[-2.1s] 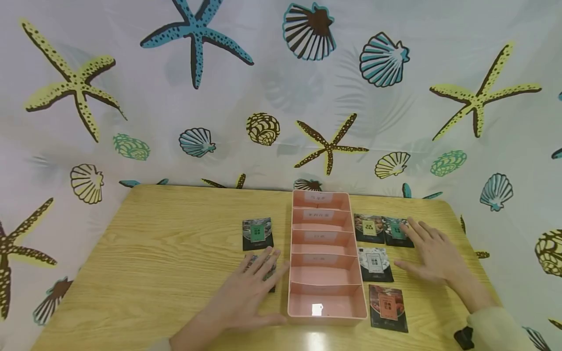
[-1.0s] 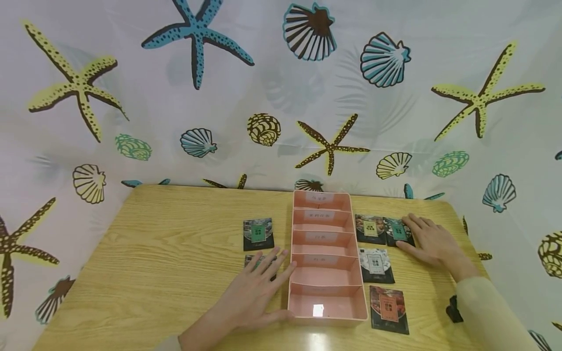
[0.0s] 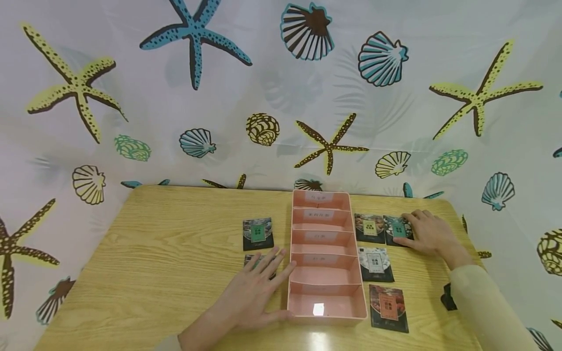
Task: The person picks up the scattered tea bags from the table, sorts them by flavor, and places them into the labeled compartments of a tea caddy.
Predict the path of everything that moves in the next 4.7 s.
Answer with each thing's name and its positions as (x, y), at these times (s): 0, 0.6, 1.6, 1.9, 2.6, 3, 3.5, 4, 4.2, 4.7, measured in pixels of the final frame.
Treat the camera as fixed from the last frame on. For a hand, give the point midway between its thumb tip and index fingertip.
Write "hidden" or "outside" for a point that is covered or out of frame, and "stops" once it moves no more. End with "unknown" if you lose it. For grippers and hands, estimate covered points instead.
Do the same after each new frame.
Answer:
dark tea bag with teal label: (398, 230) (401, 230) (403, 232) (404, 232) (407, 226) (407, 223) (392, 220) (372, 215) (364, 212) (347, 211)
right hand: (371, 221) (372, 221) (381, 221) (385, 221) (390, 221) (392, 219) (379, 215) (361, 210) (355, 208) (337, 205)

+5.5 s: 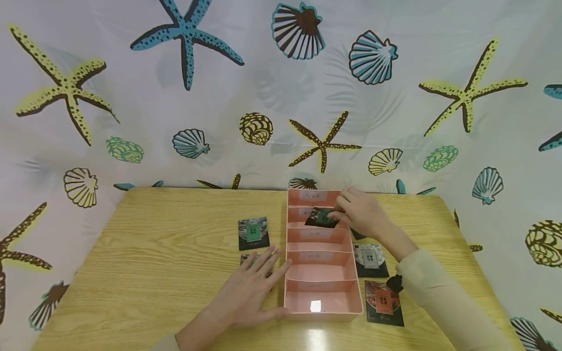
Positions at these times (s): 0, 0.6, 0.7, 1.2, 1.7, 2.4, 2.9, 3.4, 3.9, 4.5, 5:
dark tea bag with yellow label: (358, 234) (358, 234) (358, 234) (358, 234) (358, 234) (358, 234) (358, 234) (363, 224) stops
right hand: (313, 210) (307, 216) (306, 216) (306, 215) (306, 211) (325, 205) (336, 208) (337, 214) (334, 214) (335, 216) (338, 217)

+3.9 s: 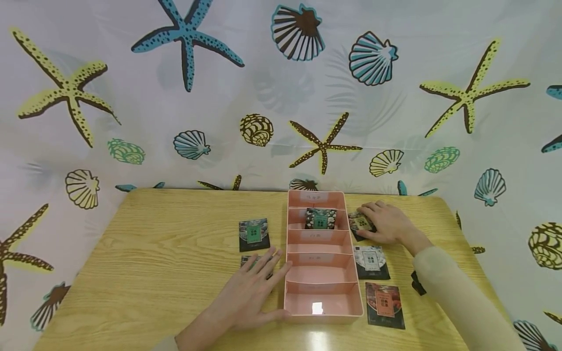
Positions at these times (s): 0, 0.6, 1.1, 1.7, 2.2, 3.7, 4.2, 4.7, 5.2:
dark tea bag with yellow label: (363, 225) (364, 226) (366, 227) (371, 227) (373, 227) (373, 230) (374, 226) stops
right hand: (335, 216) (336, 217) (339, 219) (341, 217) (343, 216) (345, 215) (348, 215) stops

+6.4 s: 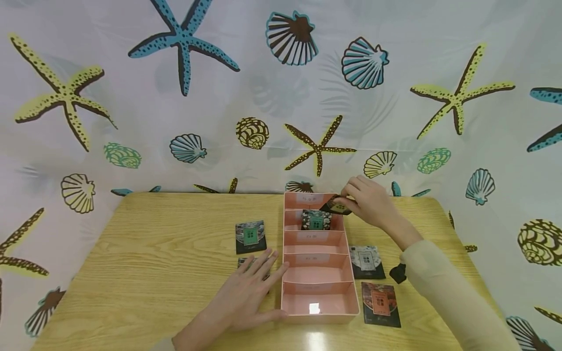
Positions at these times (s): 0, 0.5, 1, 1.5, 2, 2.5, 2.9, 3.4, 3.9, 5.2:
dark tea bag with yellow label: (337, 206) (326, 197) (320, 200) (317, 203) stops
right hand: (319, 198) (309, 190) (302, 192) (298, 199) (298, 202) (296, 199) (298, 197) (305, 198) (318, 206) (336, 237)

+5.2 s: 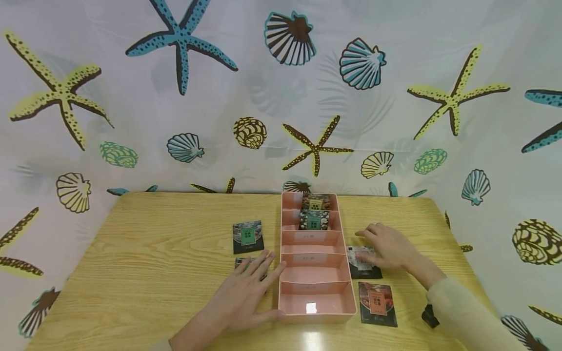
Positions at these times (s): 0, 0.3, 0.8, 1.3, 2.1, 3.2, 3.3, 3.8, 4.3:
tea bag with white label: (364, 261) (364, 261) (363, 260) (363, 260) (366, 257) (368, 254) (368, 253) (370, 246) (374, 240)
right hand: (334, 237) (335, 243) (336, 247) (336, 247) (340, 243) (346, 237) (346, 237) (348, 234) (353, 230)

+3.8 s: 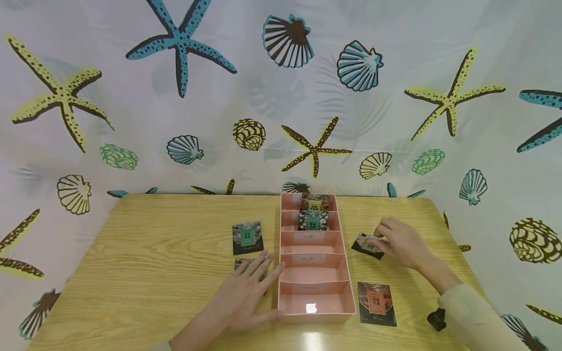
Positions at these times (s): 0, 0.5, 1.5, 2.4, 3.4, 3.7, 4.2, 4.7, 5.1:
tea bag with white label: (369, 246) (372, 239) (354, 234) (335, 234) (319, 244) (319, 246) stops
right hand: (347, 234) (352, 230) (339, 225) (321, 225) (306, 234) (303, 236) stops

